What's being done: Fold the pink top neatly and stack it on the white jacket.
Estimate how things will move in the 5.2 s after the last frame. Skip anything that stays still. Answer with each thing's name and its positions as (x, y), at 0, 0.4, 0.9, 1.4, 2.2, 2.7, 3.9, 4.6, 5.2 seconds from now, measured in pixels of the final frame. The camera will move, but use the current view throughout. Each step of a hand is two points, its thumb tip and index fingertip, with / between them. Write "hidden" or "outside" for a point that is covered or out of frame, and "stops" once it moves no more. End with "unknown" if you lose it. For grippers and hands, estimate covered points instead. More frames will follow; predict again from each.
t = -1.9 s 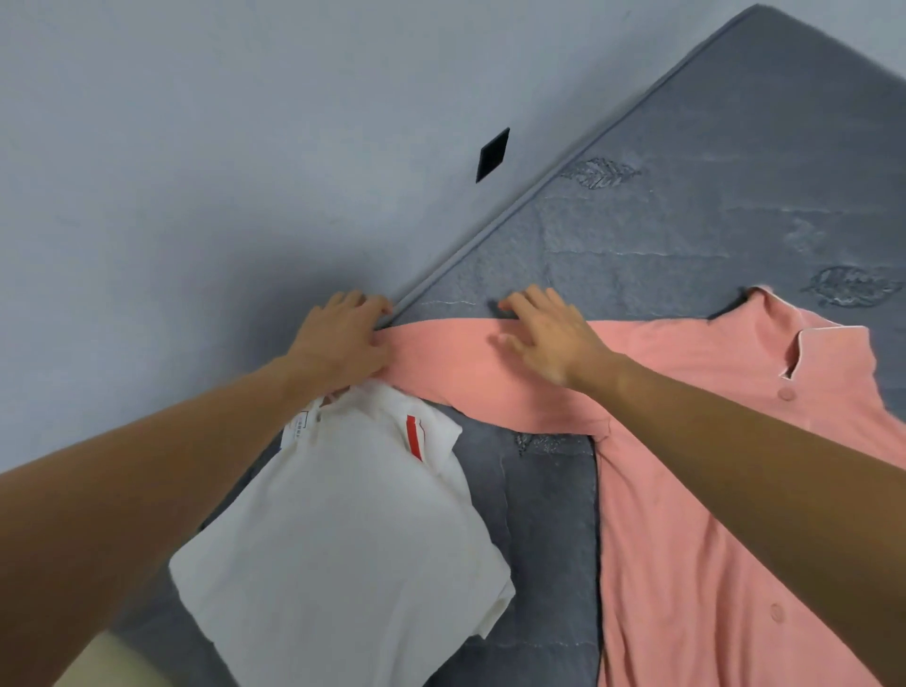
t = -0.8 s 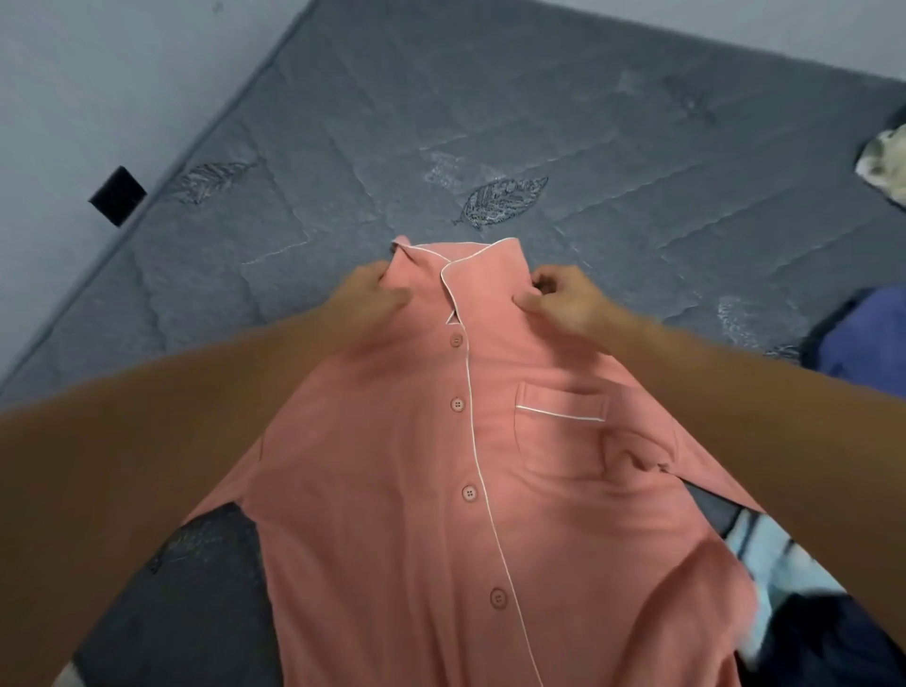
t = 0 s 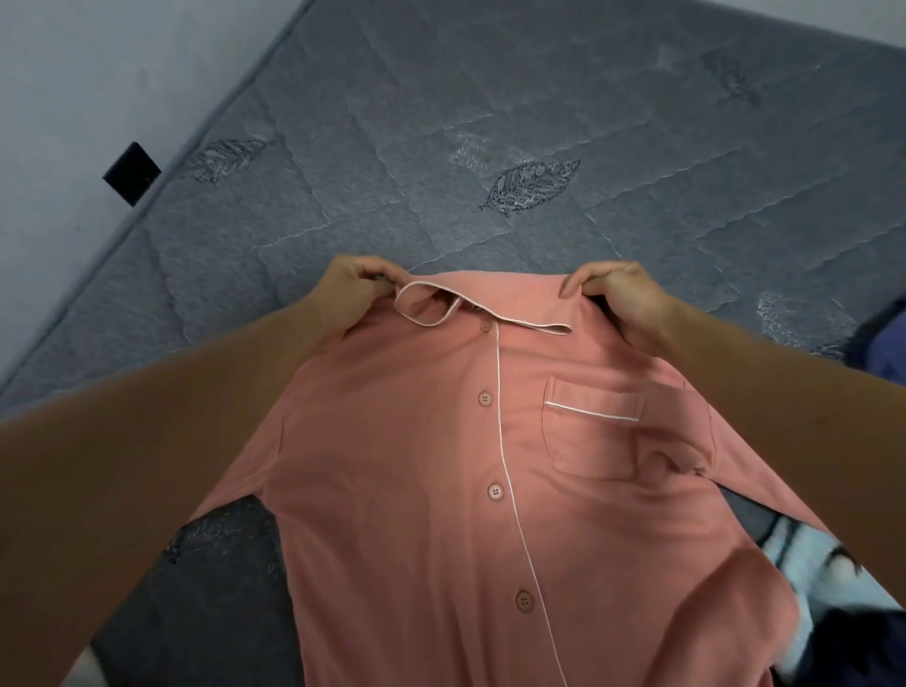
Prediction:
pink pajama top: (498, 475) (498, 477) (506, 521) (521, 554) (548, 633) outside outside outside (409, 634)
left hand: (391, 299)/(410, 292) (444, 304)/(439, 283) (467, 372)/(457, 321) (512, 471)/(486, 395) outside outside outside outside outside
right hand: (586, 297)/(564, 299) (515, 299)/(524, 273) (541, 366)/(549, 314) (614, 477)/(619, 414) outside outside outside outside (41, 566)/(63, 468)

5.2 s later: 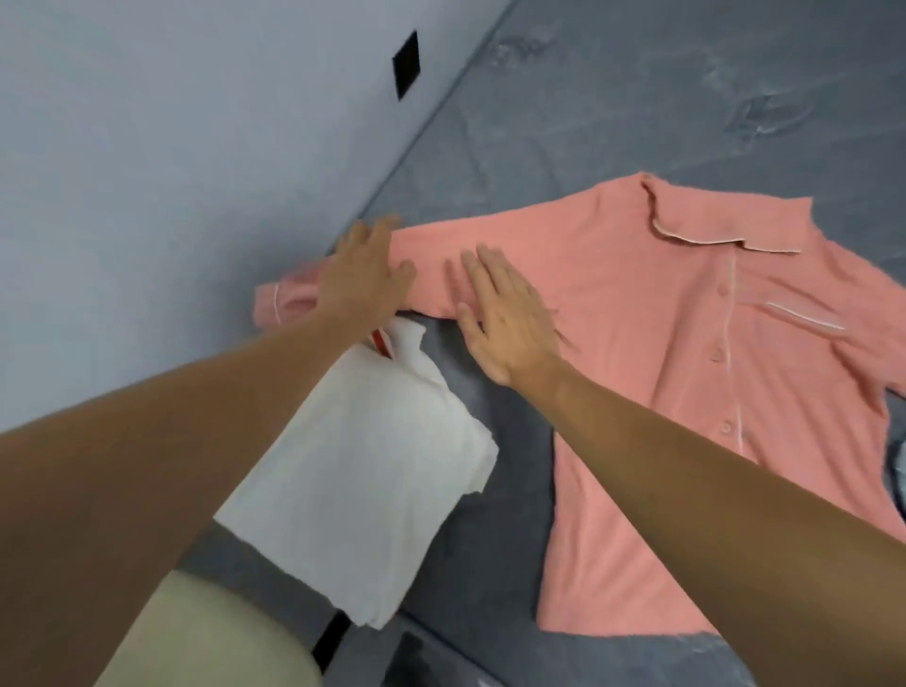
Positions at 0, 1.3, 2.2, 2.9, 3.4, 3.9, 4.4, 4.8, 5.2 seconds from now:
pink pajama top: (708, 382) (666, 333) (755, 429) outside outside (818, 398) (807, 387) (815, 382) (812, 397)
left hand: (403, 269)/(388, 224) (320, 235)/(342, 224) (833, 346)/(781, 353) outside outside (871, 326)/(860, 303) (842, 284)/(819, 277) (905, 272)/outside (898, 332)/(903, 298)
right hand: (465, 305)/(473, 252) (356, 255)/(364, 233) (875, 377)/(871, 351) outside outside outside (889, 311)/outside outside outside

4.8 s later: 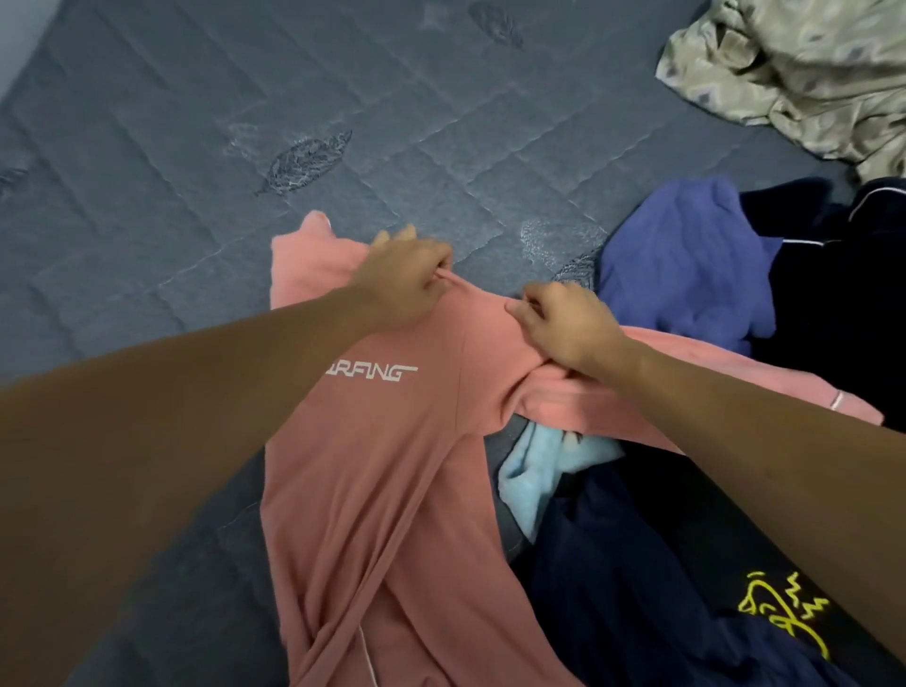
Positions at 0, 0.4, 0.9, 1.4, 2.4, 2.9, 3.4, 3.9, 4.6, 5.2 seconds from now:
pink pajama top: (411, 432) (424, 442) (418, 481) (392, 467) (398, 507) (403, 507) (394, 520) (398, 526) (387, 519) (393, 518)
left hand: (441, 282)/(438, 281) (473, 340)/(471, 300) (435, 395)/(428, 348) outside/(294, 681) outside outside outside outside outside (569, 656)/(526, 555)
right hand: (509, 303)/(529, 322) (516, 339)/(526, 329) (467, 411)/(466, 383) outside/(376, 618) outside outside outside outside outside/(490, 686) (653, 580)/(656, 497)

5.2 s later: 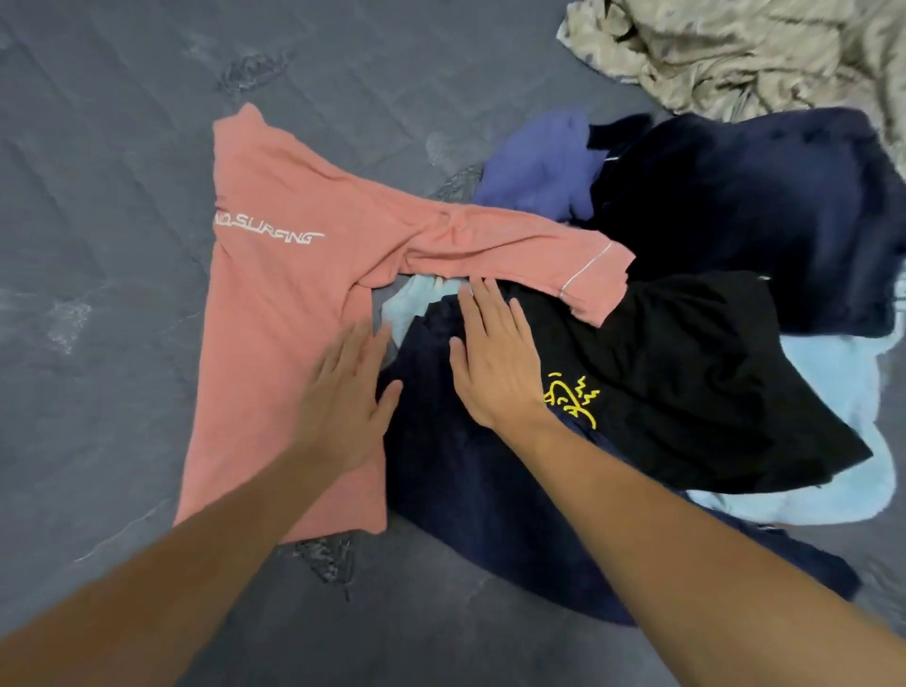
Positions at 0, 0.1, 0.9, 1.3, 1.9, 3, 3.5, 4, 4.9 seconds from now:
pink pajama top: (290, 319) (290, 319) (309, 294) (299, 285) (304, 298) (300, 309) (324, 334) (317, 343) (296, 321)
left hand: (395, 375)/(378, 324) (462, 339)/(450, 283) (567, 299)/(565, 257) (591, 286)/(564, 235) (448, 229)/(453, 226) (482, 257)/(473, 214) (319, 202)/(333, 199) (268, 240)/(274, 198) (228, 559)/(247, 495)
right hand: (460, 339)/(470, 291) (516, 297)/(530, 254) (599, 256)/(602, 228) (568, 200)/(571, 212) (497, 252)/(498, 218) (469, 224)/(471, 200) (360, 192)/(365, 172) (302, 236)/(308, 199) (363, 554)/(334, 488)

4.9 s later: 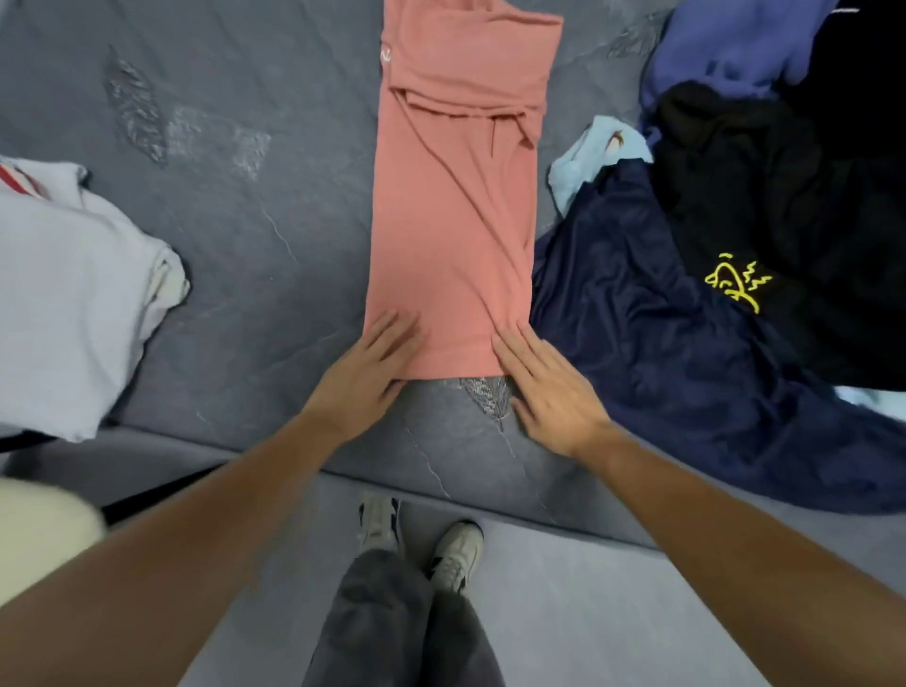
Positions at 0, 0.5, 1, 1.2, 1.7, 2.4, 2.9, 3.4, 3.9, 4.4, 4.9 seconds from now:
pink pajama top: (456, 177) (459, 176) (436, 277) (434, 266) (438, 235) (440, 231) (432, 256) (441, 221) (449, 231) (448, 239) (449, 230)
left hand: (403, 383)/(423, 330) (366, 366)/(405, 323) (278, 490)/(324, 452) (295, 451)/(308, 431) (348, 350)/(362, 303) (328, 374)/(354, 328) (309, 395)/(321, 375) (372, 137)/(359, 123) (432, 213)/(442, 177) (419, 204)/(413, 143) (396, 177)/(359, 167)
right hand: (517, 398)/(502, 335) (525, 367)/(489, 325) (466, 499)/(449, 467) (464, 458)/(469, 457) (458, 369)/(454, 329) (492, 391)/(460, 346) (492, 402)/(481, 401) (523, 174)/(532, 189) (454, 213)/(458, 171) (461, 203)/(492, 166) (456, 193)/(509, 171)

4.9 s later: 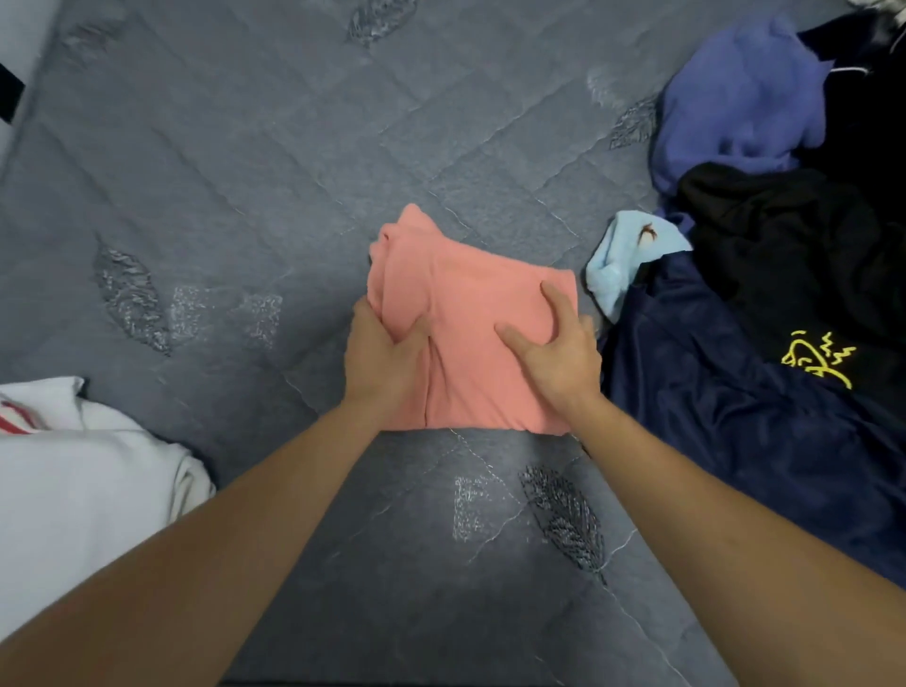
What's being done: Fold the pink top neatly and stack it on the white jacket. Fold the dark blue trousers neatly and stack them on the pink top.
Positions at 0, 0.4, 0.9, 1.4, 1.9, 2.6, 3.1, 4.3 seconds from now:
pink pajama top: (474, 337) (444, 355) (149, 418) (205, 443) (133, 473) (69, 511) stops
dark blue trousers: (736, 411) (736, 411) (736, 411) (736, 411) (736, 411) (736, 411) (800, 456) (451, 389)
left hand: (427, 317)/(381, 308) (352, 356)/(321, 359) outside outside (5, 673)/outside (762, 535)/(706, 428) (636, 392)/(587, 340) (261, 305)/(244, 277)
right hand: (498, 323)/(545, 284) (465, 379)/(511, 323) outside (5, 646)/(16, 553) (89, 631)/(123, 515) (850, 556)/(892, 469) (668, 385)/(711, 320) (406, 302)/(430, 254)

